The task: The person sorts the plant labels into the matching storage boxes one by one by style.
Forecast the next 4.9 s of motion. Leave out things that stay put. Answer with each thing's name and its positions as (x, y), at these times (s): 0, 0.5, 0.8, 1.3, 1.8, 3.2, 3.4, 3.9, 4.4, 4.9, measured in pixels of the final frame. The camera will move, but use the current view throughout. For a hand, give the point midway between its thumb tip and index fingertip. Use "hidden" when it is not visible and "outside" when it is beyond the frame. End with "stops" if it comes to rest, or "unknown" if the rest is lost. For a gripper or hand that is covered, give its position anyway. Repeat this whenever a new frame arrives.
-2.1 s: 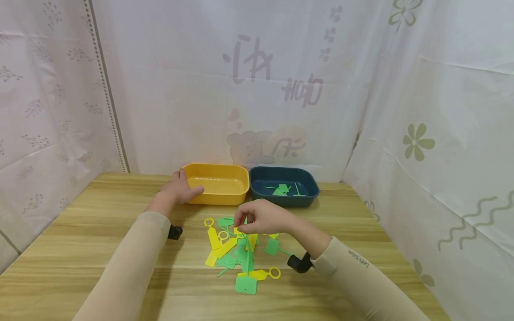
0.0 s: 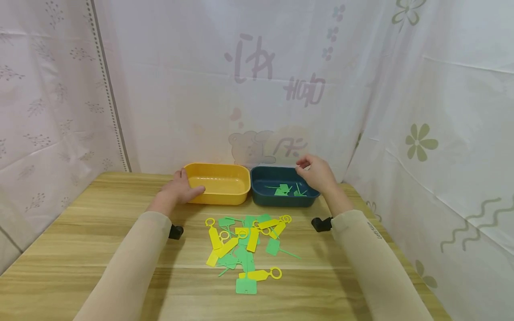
right hand: (305, 166) (300, 170) (290, 174) (270, 187) (257, 198) (239, 224) (239, 222) (239, 215) (243, 211) (249, 203)

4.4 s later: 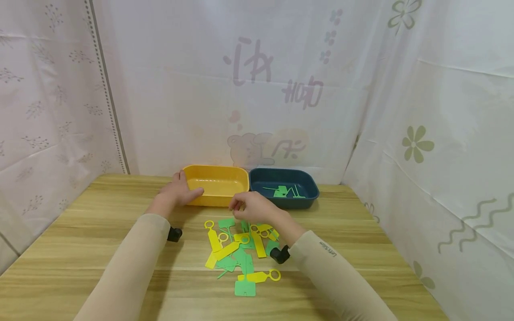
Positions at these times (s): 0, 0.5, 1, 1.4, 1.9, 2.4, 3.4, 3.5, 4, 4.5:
green plant label: (244, 226) (245, 215) (258, 195) (272, 181) (288, 183) (277, 194) hidden hidden hidden hidden
right hand: (242, 212) (248, 205) (263, 184) (278, 170) (294, 172) (296, 173) (284, 192) (282, 194) (276, 206) (266, 229)

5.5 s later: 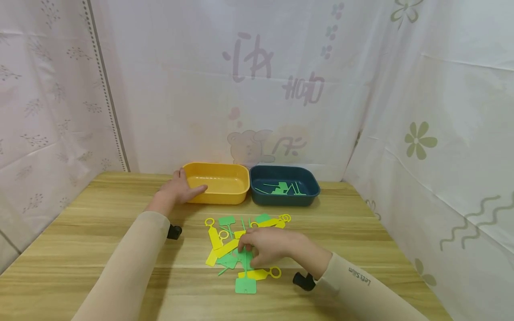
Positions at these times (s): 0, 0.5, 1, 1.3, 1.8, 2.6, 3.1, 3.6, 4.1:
green plant label: (247, 262) (248, 260) (254, 259) (255, 255) (255, 239) (261, 211) (272, 181) (286, 180) (283, 185)
right hand: (255, 261) (256, 260) (262, 252) (263, 245) (266, 234) (271, 208) (284, 179) (297, 172) (296, 177)

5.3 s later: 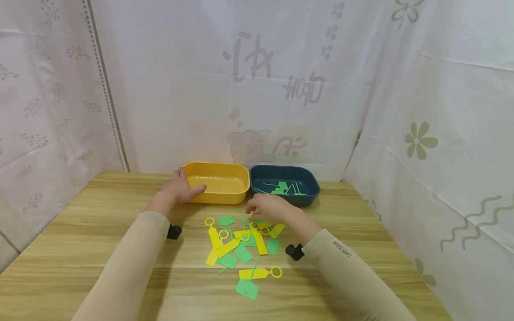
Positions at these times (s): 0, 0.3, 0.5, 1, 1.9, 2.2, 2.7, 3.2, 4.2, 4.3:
green plant label: (250, 242) (250, 242) (250, 242) (238, 231) (239, 209) (241, 197) (246, 183) (257, 174) (281, 189) (281, 189)
right hand: (259, 216) (259, 225) (259, 227) (262, 225) (266, 211) (269, 203) (274, 191) (282, 184) (305, 182) (304, 183)

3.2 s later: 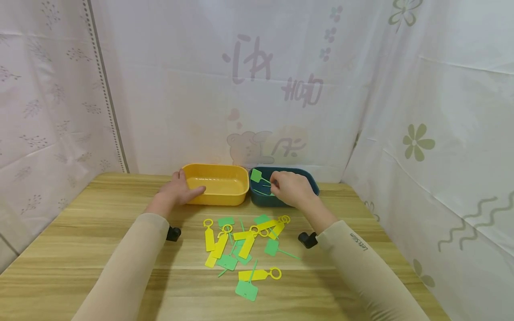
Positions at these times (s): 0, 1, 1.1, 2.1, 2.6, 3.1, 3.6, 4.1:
green plant label: (256, 176) (280, 190) (280, 190) hidden hidden hidden hidden hidden
right hand: (281, 185) (304, 184) (304, 185) (291, 189) (287, 201) (290, 231) (297, 252) (299, 253)

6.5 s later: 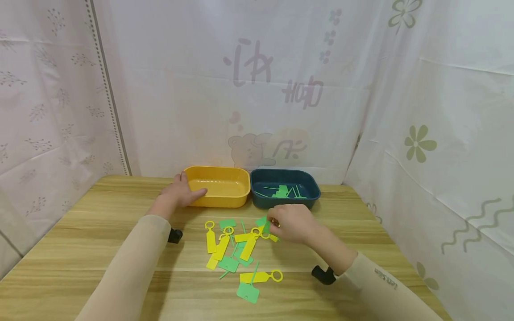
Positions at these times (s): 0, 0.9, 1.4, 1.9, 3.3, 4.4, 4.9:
green plant label: (267, 228) (278, 178) (285, 174) (283, 190) hidden hidden hidden
green plant label: (248, 292) (248, 292) (248, 292) (248, 292) (248, 292) (250, 292) (249, 274)
right hand: (280, 225) (292, 176) (300, 172) (301, 178) (254, 288) (260, 289) (261, 272)

